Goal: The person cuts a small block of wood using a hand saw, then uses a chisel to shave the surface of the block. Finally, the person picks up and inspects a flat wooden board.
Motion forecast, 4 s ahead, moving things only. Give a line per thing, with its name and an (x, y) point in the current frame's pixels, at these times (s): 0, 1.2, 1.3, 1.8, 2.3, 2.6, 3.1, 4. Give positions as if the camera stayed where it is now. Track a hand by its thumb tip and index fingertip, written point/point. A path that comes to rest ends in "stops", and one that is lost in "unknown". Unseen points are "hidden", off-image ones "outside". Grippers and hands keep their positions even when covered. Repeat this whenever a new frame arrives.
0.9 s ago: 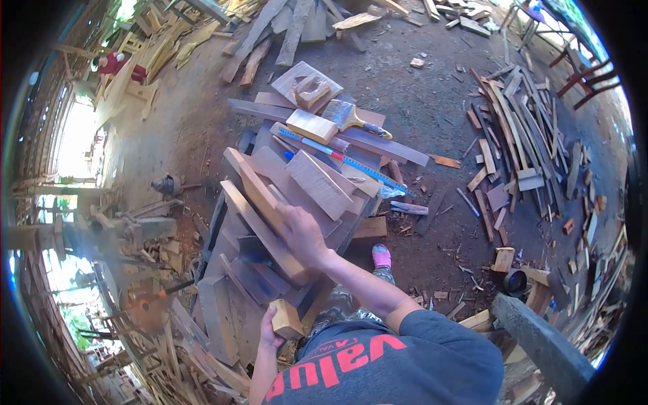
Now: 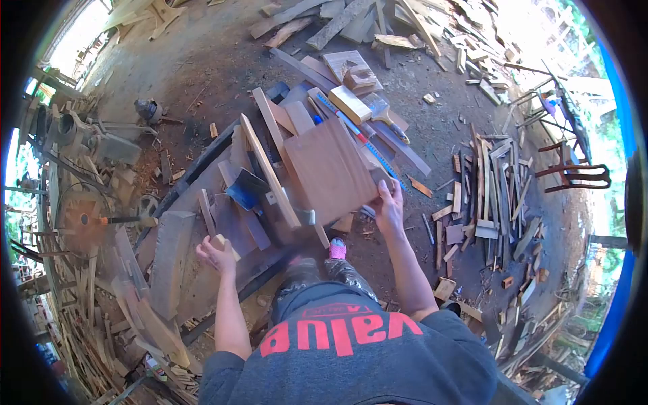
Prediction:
flat reddish-brown wooden board: (329, 170) (446, 253) (450, 250) (475, 190) (478, 130) (473, 91) (412, 40) outside
small pale wooden block: (225, 247) (212, 260) (212, 260) (212, 260) (212, 260) (212, 260) (212, 260) hidden
left hand: (225, 241)/(206, 238) (388, 215)/(379, 203) (399, 221)/(394, 210) (466, 180)/(462, 183) (468, 120)/(463, 126) (468, 83)/(460, 90) (396, 46)/(398, 47) (275, 4)/(275, 5)
right hand: (383, 181)/(382, 177) (469, 289)/(465, 278) (472, 288)/(467, 277) (503, 218)/(500, 212) (504, 145)/(496, 144) (492, 98)/(490, 99) (429, 34)/(427, 39) outside

